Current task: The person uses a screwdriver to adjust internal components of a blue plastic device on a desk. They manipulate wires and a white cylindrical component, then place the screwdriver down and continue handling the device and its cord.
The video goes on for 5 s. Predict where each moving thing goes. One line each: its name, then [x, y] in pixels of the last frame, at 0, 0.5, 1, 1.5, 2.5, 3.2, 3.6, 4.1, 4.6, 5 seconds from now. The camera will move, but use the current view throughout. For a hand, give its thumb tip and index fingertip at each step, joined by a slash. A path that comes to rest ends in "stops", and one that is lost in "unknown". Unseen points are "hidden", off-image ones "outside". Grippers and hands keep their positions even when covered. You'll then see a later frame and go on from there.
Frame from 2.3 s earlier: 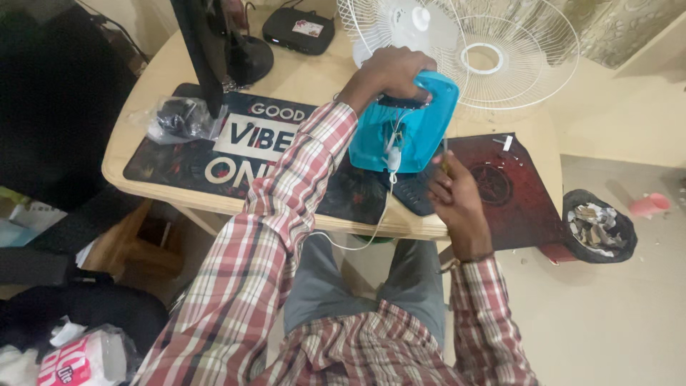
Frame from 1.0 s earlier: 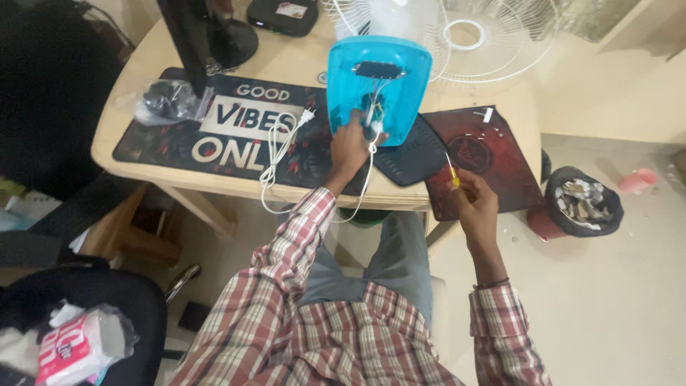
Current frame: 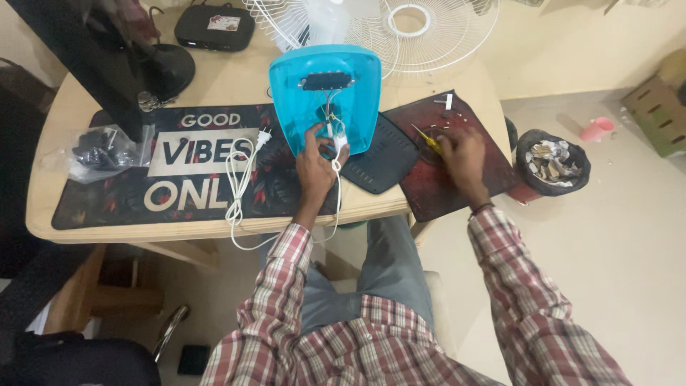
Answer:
blue plastic fan base: [325, 99] [328, 99] [329, 96] [327, 97] [336, 102] [338, 104] [340, 103] [342, 99] stops
white cylindrical capacitor: [340, 142] [336, 138] [331, 134] [331, 134] [336, 138] [334, 135] [338, 138] [349, 137] [341, 132] [330, 107]
left hand: [348, 149]/[322, 125] [345, 145]/[325, 124] [339, 140]/[327, 126] [341, 139]/[327, 125] [341, 145]/[329, 129] [340, 146]/[337, 126] [347, 145]/[322, 126] [355, 141]/[341, 139] [350, 135]/[334, 133] [340, 118]/[329, 118]
right hand: [442, 139]/[445, 135] [467, 125]/[468, 118] [452, 127]/[449, 122] [443, 126]/[439, 116] [440, 149]/[443, 149] [400, 194]/[395, 189] [399, 195]/[393, 189] [406, 198]/[399, 191] [404, 204]/[397, 198] [405, 210]/[398, 204]

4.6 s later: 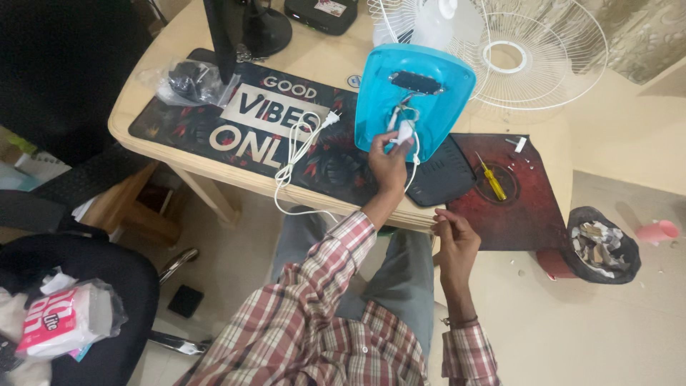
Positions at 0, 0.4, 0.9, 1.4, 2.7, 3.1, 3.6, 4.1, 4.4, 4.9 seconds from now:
white cylindrical capacitor: [404, 132] [403, 105] [408, 106] [405, 114] [411, 107] [418, 108] stops
left hand: [411, 138]/[397, 131] [407, 119]/[397, 115] [403, 119]/[390, 114] [399, 116]/[389, 120] [412, 120]/[382, 105] [422, 121]/[409, 90] [420, 119]/[412, 93] [420, 109]/[397, 95] [409, 96]/[396, 107] [412, 107]/[402, 99]
right hand: [442, 221]/[437, 212] [441, 226]/[436, 218] [437, 226]/[431, 217] [430, 229]/[425, 221] [426, 237]/[420, 232] [426, 240]/[420, 234] [430, 217]/[426, 213] [438, 146]/[438, 139] [424, 118]/[428, 113] [431, 110]/[430, 112]

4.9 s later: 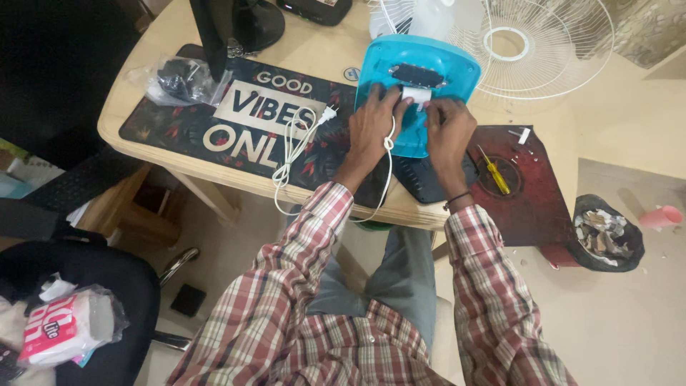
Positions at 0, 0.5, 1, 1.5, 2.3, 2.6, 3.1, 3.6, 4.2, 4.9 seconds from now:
blue plastic fan base: [417, 93] [417, 93] [419, 94] [422, 94] [424, 92] [435, 68] [436, 68] [437, 60] [437, 53] [448, 54]
white cylindrical capacitor: [416, 95] [416, 99] [416, 98] [421, 99] [422, 96] [437, 73] [437, 72] [442, 54] [445, 50] [450, 57]
left hand: [409, 99]/[399, 91] [409, 101]/[397, 95] [409, 107]/[392, 88] [366, 113]/[334, 74] [409, 94]/[384, 61] [422, 71]/[393, 33] [422, 74]/[380, 11] [426, 55]/outside [432, 56]/outside [426, 73]/[443, 43]
right hand: [430, 103]/[429, 104] [427, 106]/[428, 109] [430, 106]/[431, 105] [434, 106]/[436, 105] [435, 105]/[436, 103] [450, 84]/[451, 85] [454, 84]/[454, 86] [451, 77]/[460, 68] [458, 67]/[459, 42] [468, 70]/[465, 45]

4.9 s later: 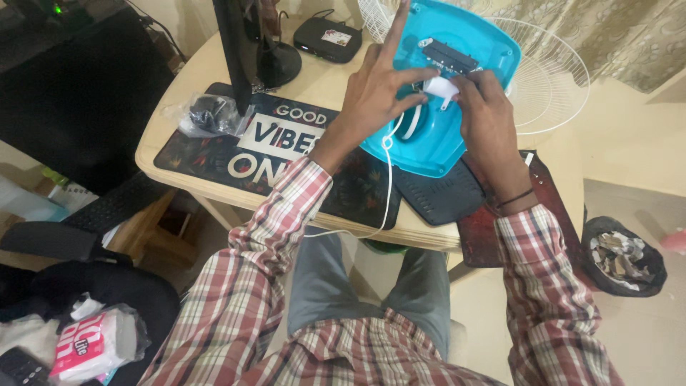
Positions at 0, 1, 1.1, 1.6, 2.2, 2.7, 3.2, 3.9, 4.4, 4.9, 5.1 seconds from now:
blue plastic fan base: [439, 86] [453, 100] [452, 101] [439, 86] [439, 78] stops
white cylindrical capacitor: [441, 88] [452, 95] [454, 95] [439, 80] [440, 74] stops
left hand: [421, 102]/[434, 77] [438, 107]/[443, 86] [439, 107]/[442, 87] [427, 92]/[431, 71] [427, 87]/[428, 66] [429, 89]/[431, 66] stops
right hand: [457, 98]/[453, 78] [511, 120]/[522, 114] [497, 117]/[504, 112] [494, 92]/[497, 93] [496, 81]/[497, 79] [505, 86]/[505, 81] [516, 89]/[521, 73] [457, 96]/[459, 93] [455, 96]/[457, 92] [450, 98]/[452, 94] [446, 97]/[452, 96]

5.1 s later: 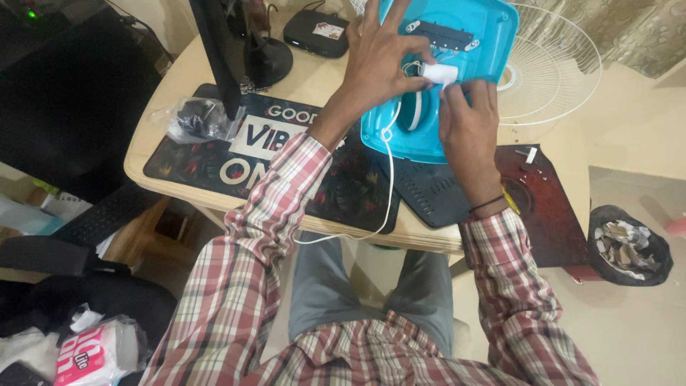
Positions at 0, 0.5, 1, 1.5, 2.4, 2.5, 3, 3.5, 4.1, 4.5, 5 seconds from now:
yellow screwdriver: [510, 200] [510, 200] [510, 200] [510, 200] [510, 200] [510, 200] [492, 189] [505, 151] [416, 117] [419, 116] [421, 120]
right hand: [442, 96]/[448, 95] [433, 94]/[448, 104] [449, 107]/[451, 97] [449, 100]/[455, 106] [550, 150]/[552, 153] [531, 182]/[537, 180] [493, 196]/[498, 185] [526, 149]/[527, 130] [464, 116]/[469, 104] [463, 114]/[468, 101] [461, 114]/[463, 99]

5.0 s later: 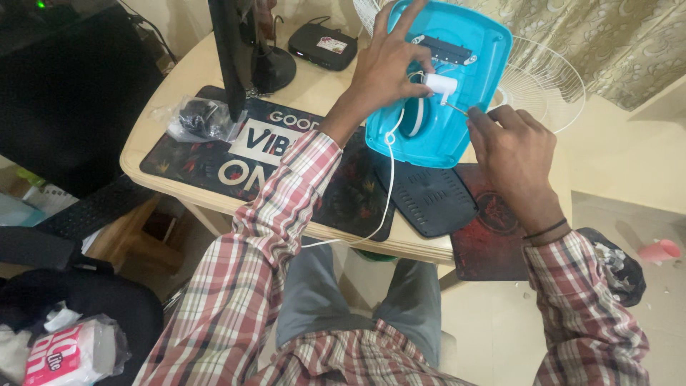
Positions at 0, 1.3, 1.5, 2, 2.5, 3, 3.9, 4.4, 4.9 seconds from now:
blue plastic fan base: [437, 85] [437, 88] [437, 86] [438, 87] [438, 87] [439, 90] [434, 100] stops
yellow screwdriver: [465, 114] [466, 131] [481, 127] [463, 118] [460, 116] [454, 116] [451, 140] [460, 129] [455, 129]
white cylindrical capacitor: [441, 84] [440, 88] [439, 88] [441, 87] [441, 87] [442, 91] [438, 102] stops
left hand: [425, 97]/[423, 75] [425, 99]/[424, 79] [423, 100]/[421, 81] [426, 99]/[424, 79] [426, 101]/[422, 80] [426, 102]/[423, 84] [421, 110]/[421, 96] stops
right hand: [469, 125]/[472, 111] [472, 123]/[458, 126] [475, 133]/[474, 114] [469, 134]/[464, 116] [469, 132]/[462, 116] [473, 137]/[469, 121] [463, 137]/[445, 138] [464, 145]/[460, 128] [459, 143]/[456, 128]

